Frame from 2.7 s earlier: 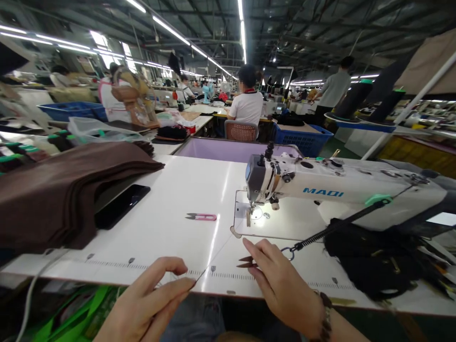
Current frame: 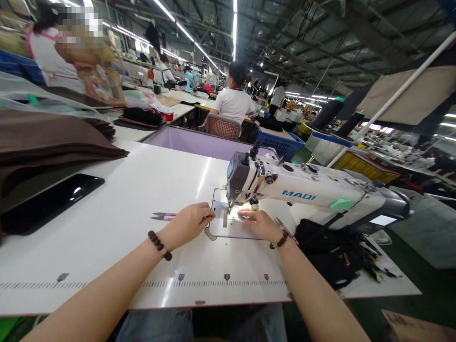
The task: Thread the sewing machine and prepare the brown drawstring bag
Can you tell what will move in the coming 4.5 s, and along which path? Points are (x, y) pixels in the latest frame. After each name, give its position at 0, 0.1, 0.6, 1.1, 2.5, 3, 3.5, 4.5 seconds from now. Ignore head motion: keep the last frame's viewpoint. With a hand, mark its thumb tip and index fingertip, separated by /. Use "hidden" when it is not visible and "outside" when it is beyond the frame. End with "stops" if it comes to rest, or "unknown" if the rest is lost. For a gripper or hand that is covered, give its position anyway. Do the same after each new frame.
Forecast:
sewing thread: (217, 215) (222, 216) (244, 241) (229, 221) (226, 207) stops
left hand: (211, 215)/(215, 220) (217, 217)/(221, 222) (244, 240)/(245, 246) (226, 227)/(227, 234) (222, 209)/(225, 211) (222, 209)/(226, 211) (224, 207)/(226, 210) (221, 207)/(221, 213)
right hand: (242, 222)/(237, 216) (247, 226)/(240, 222) (252, 258)/(240, 251) (247, 244)/(238, 243) unknown

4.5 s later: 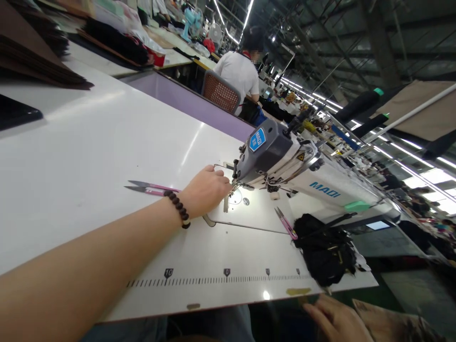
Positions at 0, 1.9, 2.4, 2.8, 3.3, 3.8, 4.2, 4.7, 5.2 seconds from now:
right hand: (309, 300)/(315, 322) (252, 189)/(252, 193) unknown

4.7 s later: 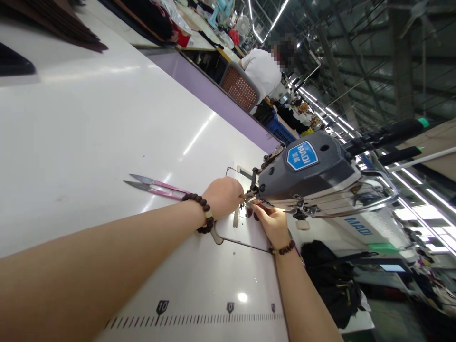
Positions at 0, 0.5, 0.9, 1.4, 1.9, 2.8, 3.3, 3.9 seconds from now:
right hand: (253, 205)/(252, 205) (254, 206)/(253, 207) (254, 205)/(253, 212) (254, 206)/(255, 216) (254, 205)/(253, 208) (253, 205)/(252, 208) (250, 205)/(249, 206) (254, 205)/(257, 217)

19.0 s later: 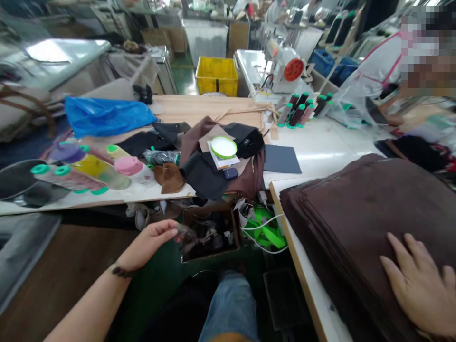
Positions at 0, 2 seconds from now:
stack of brown fabric pieces: (378, 237) (283, 224)
crumpled clear plastic wrapper: (185, 233) (212, 227)
left hand: (179, 230)/(181, 235) (200, 240)/(200, 241)
right hand: (388, 259)/(392, 235) (235, 247)/(226, 234)

